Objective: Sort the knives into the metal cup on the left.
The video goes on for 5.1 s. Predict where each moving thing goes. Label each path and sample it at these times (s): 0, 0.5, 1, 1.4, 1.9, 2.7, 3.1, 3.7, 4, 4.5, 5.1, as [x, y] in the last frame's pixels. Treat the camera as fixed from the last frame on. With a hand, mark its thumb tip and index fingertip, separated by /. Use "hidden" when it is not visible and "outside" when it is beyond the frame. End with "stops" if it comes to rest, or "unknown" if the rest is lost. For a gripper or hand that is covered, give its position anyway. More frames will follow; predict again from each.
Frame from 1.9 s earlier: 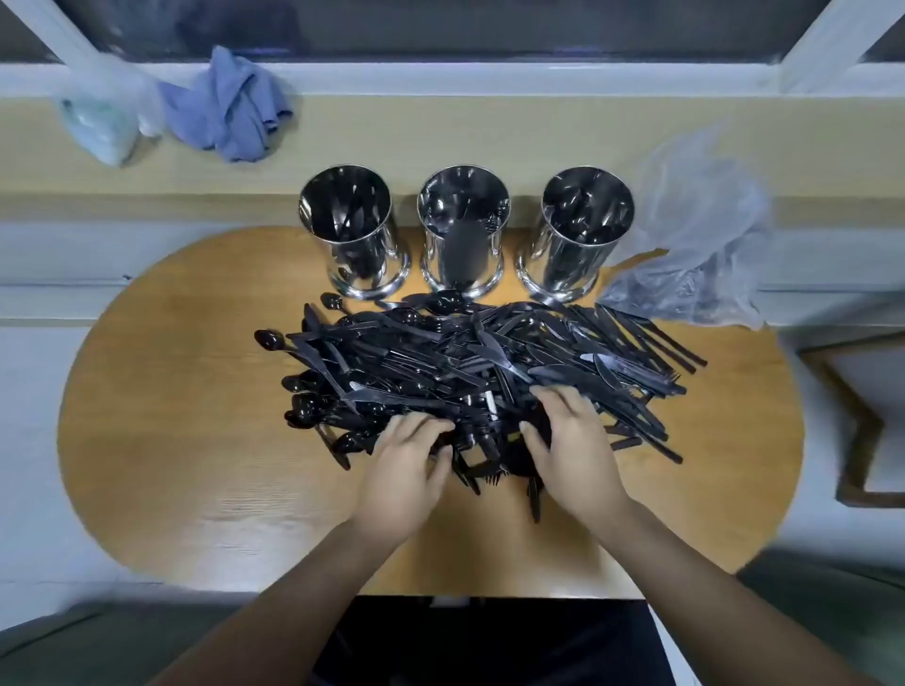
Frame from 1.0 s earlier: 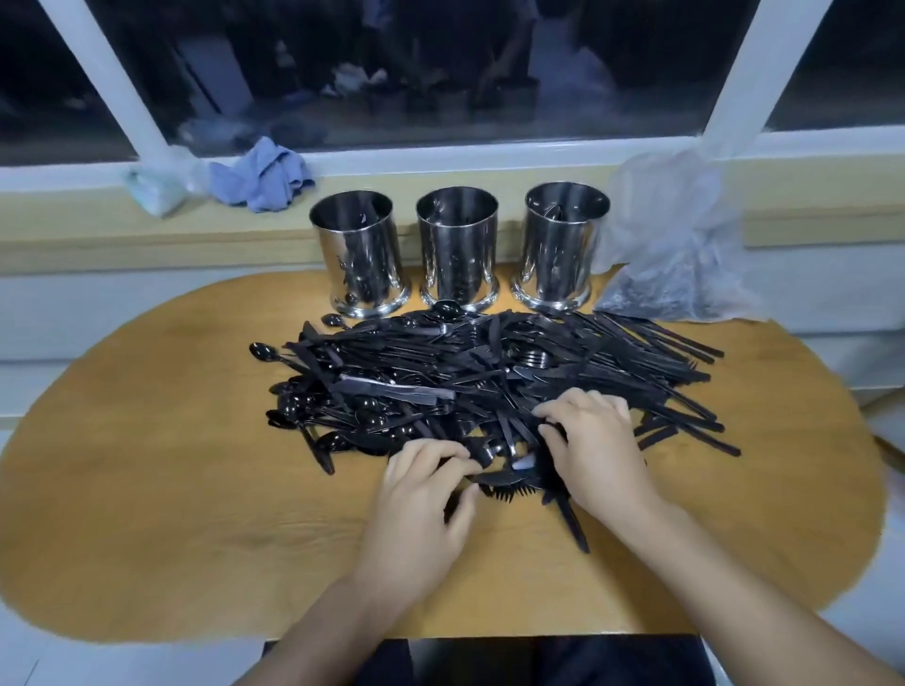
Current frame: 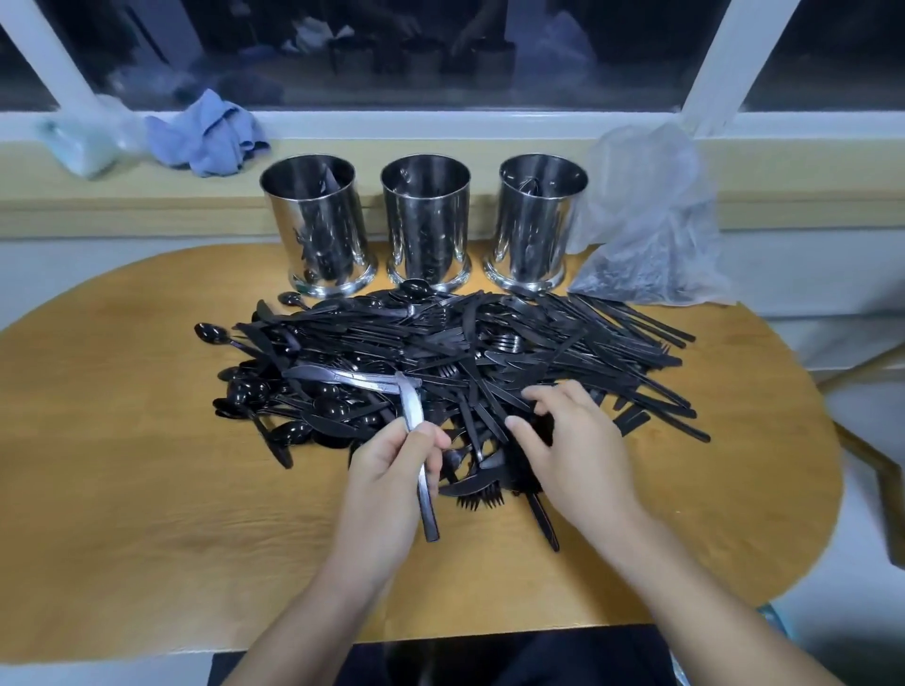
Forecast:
bunch of black plastic knives: [419, 455] [415, 444] [422, 433] [418, 424] [388, 450] [393, 442] [405, 426] [331, 461] [321, 469] [301, 465] [297, 463]
left hand: [428, 428]/[448, 455] [422, 444]/[448, 455] [436, 424]/[460, 425] [439, 401]/[458, 418] [419, 448]/[394, 473] [411, 422]/[421, 432] [418, 414]/[432, 452] [341, 450]/[365, 442] [332, 456]/[355, 454] [315, 455]/[339, 453] [312, 447]/[332, 441]
right hand: [513, 417]/[526, 393] [506, 411]/[515, 418] [530, 406]/[524, 424] [484, 452]/[479, 466] [511, 397]/[501, 366] [508, 413]/[513, 404] [454, 471]/[442, 478] [440, 374]/[444, 365] [399, 388]/[402, 370] [363, 393]/[376, 380] [391, 385]/[376, 381]

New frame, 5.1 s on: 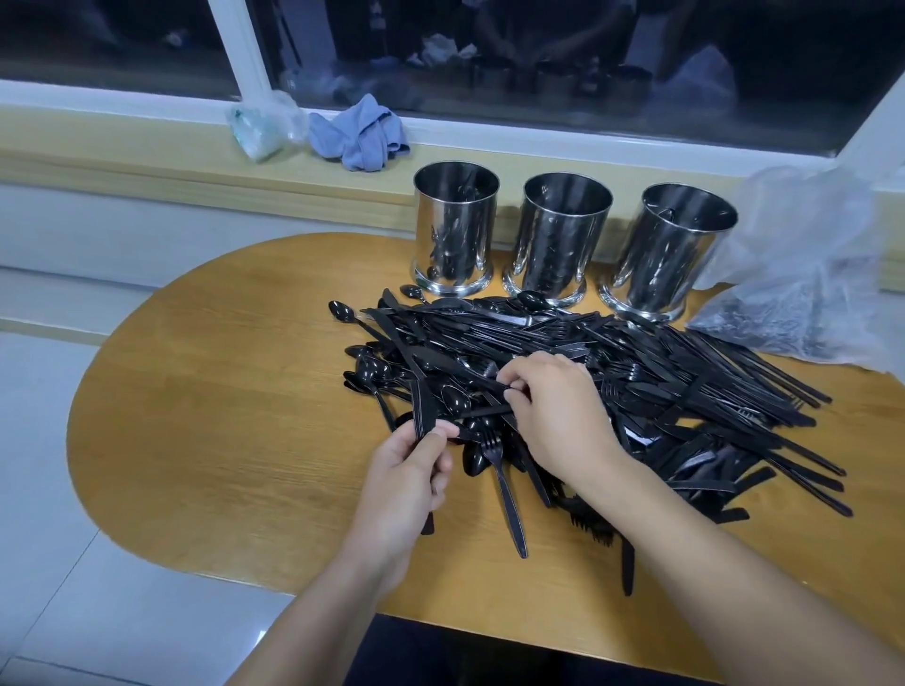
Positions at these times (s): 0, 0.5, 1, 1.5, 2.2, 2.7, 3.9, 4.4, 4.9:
bunch of black plastic knives: [426, 444] [415, 439] [395, 449] [400, 443] [390, 463] [390, 459] [409, 430] [412, 434] [429, 428]
left hand: [441, 432]/[459, 431] [414, 405]/[433, 432] [405, 426]/[426, 432] [430, 412]/[437, 428] [398, 427]/[406, 441] [403, 427]/[419, 442] [419, 396]/[436, 417] [422, 400]/[441, 418] [448, 390]/[449, 414]
right hand: [515, 388]/[501, 381] [499, 425]/[491, 419] [501, 394]/[507, 386] [492, 412]/[491, 422] [495, 427]/[480, 425] [471, 443]/[469, 433] [508, 340]/[507, 323] [523, 341]/[521, 348] [531, 410]/[523, 404]

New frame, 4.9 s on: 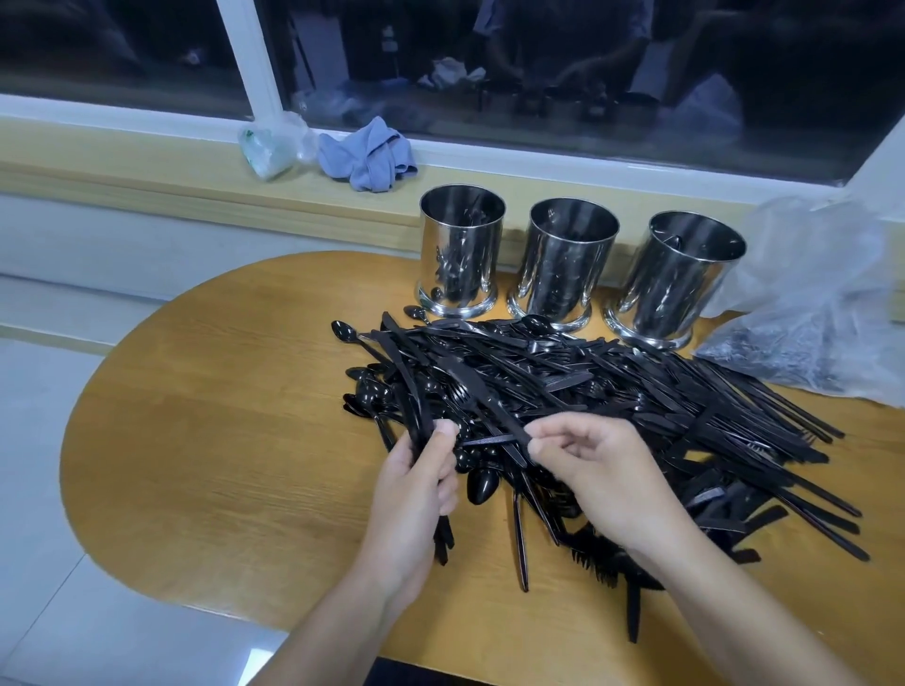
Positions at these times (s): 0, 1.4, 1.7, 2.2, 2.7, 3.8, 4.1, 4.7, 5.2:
bunch of black plastic knives: [428, 460] [424, 465] [434, 453] [452, 444] [463, 455] [416, 464] [404, 460] [428, 453] [402, 445]
left hand: [449, 420]/[450, 444] [436, 419]/[451, 442] [468, 418]/[473, 426] [480, 422]/[491, 439] [483, 438]/[505, 437] [465, 455]/[436, 483] [433, 434]/[428, 471] [465, 411]/[470, 411] [409, 408]/[407, 433]
right hand: [535, 443]/[526, 437] [548, 381]/[546, 393] [522, 406]/[516, 413] [518, 443]/[513, 447] [500, 427]/[496, 448] [501, 397]/[507, 390] [515, 397]/[515, 407] [503, 441]/[498, 464] [464, 417]/[468, 432]

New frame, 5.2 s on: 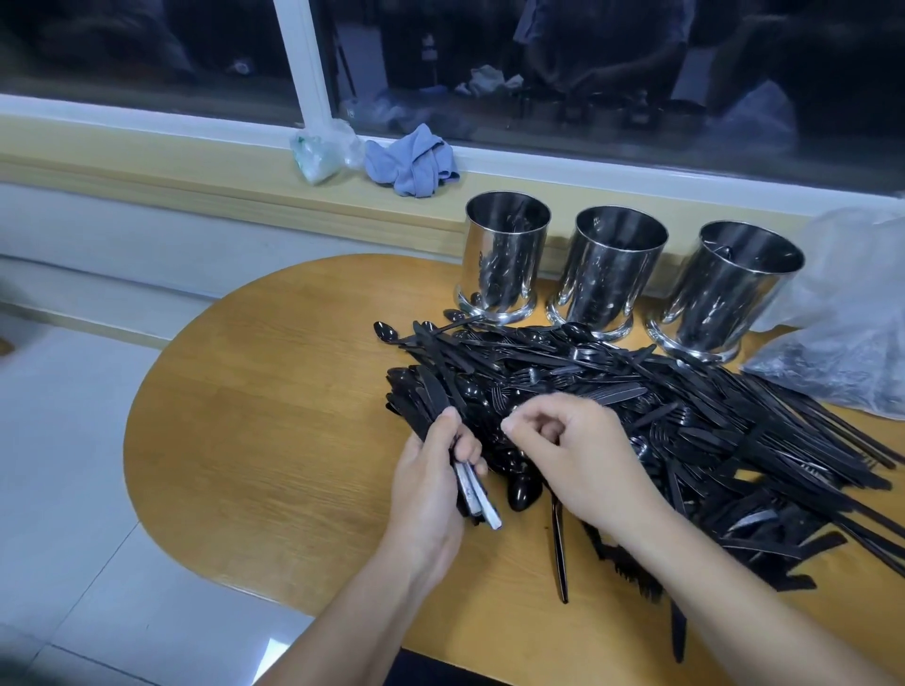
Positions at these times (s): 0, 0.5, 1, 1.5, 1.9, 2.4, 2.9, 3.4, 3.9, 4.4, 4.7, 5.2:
bunch of black plastic knives: [447, 446] [415, 455] [424, 458] [435, 457] [419, 453] [416, 457] [418, 455] [406, 452] [383, 462] stops
left hand: [455, 409]/[452, 434] [438, 415]/[432, 447] [452, 423]/[451, 431] [463, 415]/[472, 424] [431, 418]/[427, 433] [434, 424]/[443, 427] [437, 414]/[439, 433] [424, 415]/[431, 441] [400, 419]/[397, 444] [405, 420]/[402, 444] [400, 420]/[395, 451] [404, 415]/[401, 435]
right hand: [510, 421]/[514, 436] [457, 360]/[485, 362] [520, 394]/[514, 401] [502, 453]/[496, 482] [499, 387]/[502, 374] [494, 384]/[499, 379] [524, 399]/[508, 401] [483, 435]/[472, 440] [438, 392]/[451, 397] [453, 344]/[456, 357] [473, 366]/[478, 385] [466, 363]/[475, 374]

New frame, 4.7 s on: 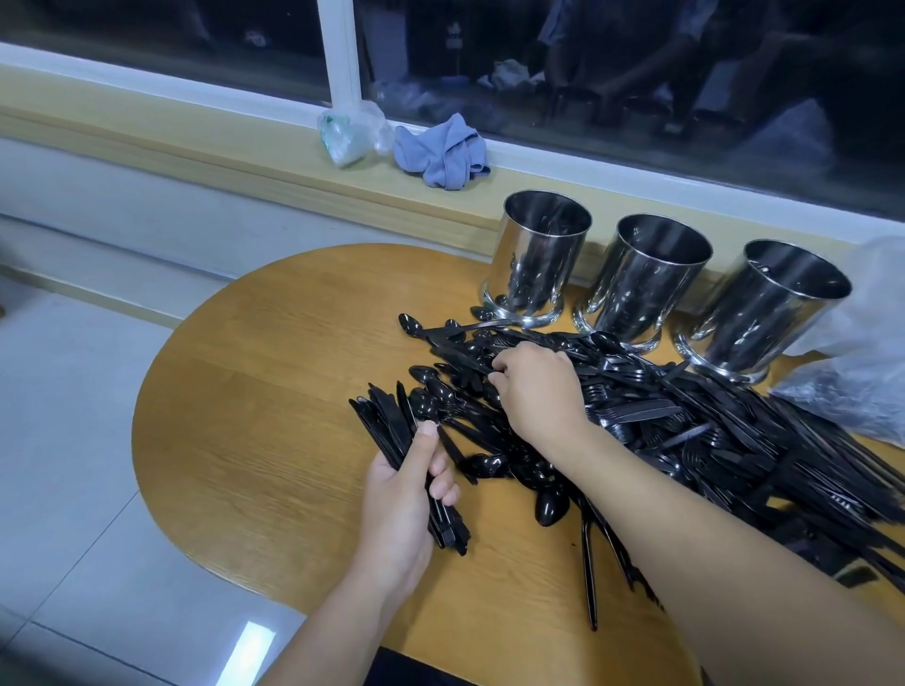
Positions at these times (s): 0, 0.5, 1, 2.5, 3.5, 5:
bunch of black plastic knives: [413, 465] [417, 462] [444, 459] [446, 474] [468, 461] [544, 482]
left hand: [433, 424]/[425, 456] [437, 419]/[431, 439] [471, 417]/[470, 444] [467, 430]/[463, 447] [498, 415]/[495, 430] [561, 504]/[552, 477]
right hand: [502, 371]/[506, 390] [498, 367]/[506, 380] [484, 467]/[485, 481] [567, 332]/[552, 328] [574, 360]/[596, 390] [527, 458]/[554, 465]

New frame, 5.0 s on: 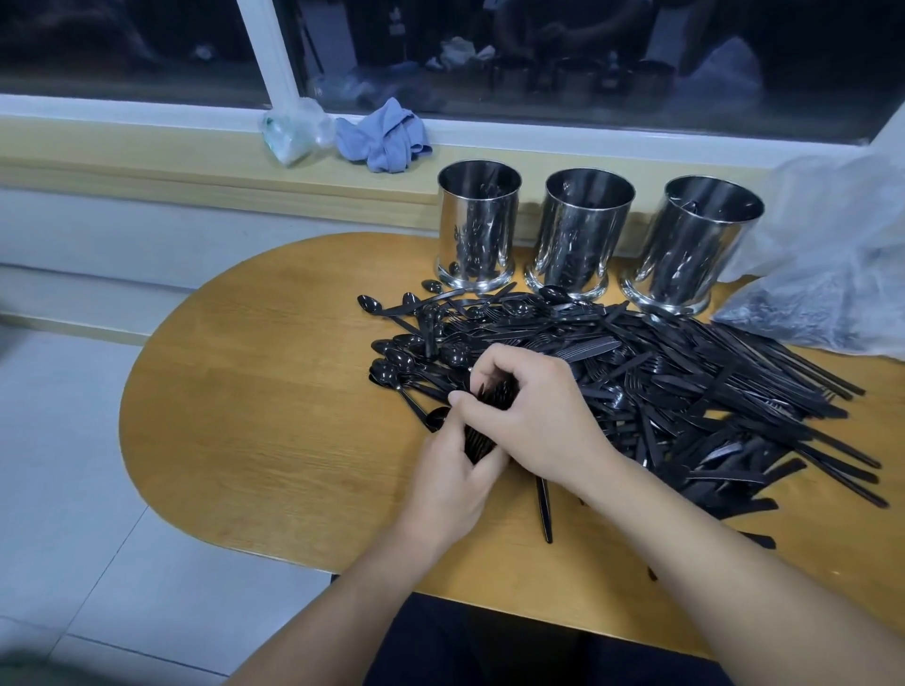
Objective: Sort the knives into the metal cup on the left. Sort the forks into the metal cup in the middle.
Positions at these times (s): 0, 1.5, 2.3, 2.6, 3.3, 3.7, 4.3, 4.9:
bunch of black plastic knives: [485, 417] [472, 133] [484, 191] stops
bunch of black plastic forks: hidden hidden hidden hidden [547, 490] [547, 490] [538, 469] [578, 480]
left hand: [506, 436]/[497, 415] [492, 124]/[471, 150] [506, 197]/[470, 194] [488, 170]/[480, 172] [533, 449]/[535, 468] [527, 472]/[529, 492] [537, 480]/[529, 482] [556, 469]/[570, 471]
right hand: [462, 396]/[485, 398] [467, 215]/[504, 196] [466, 206]/[501, 179] [473, 213]/[502, 190] [601, 473]/[610, 445] [564, 486]/[585, 475] [614, 477]/[624, 505] [605, 514]/[607, 528]

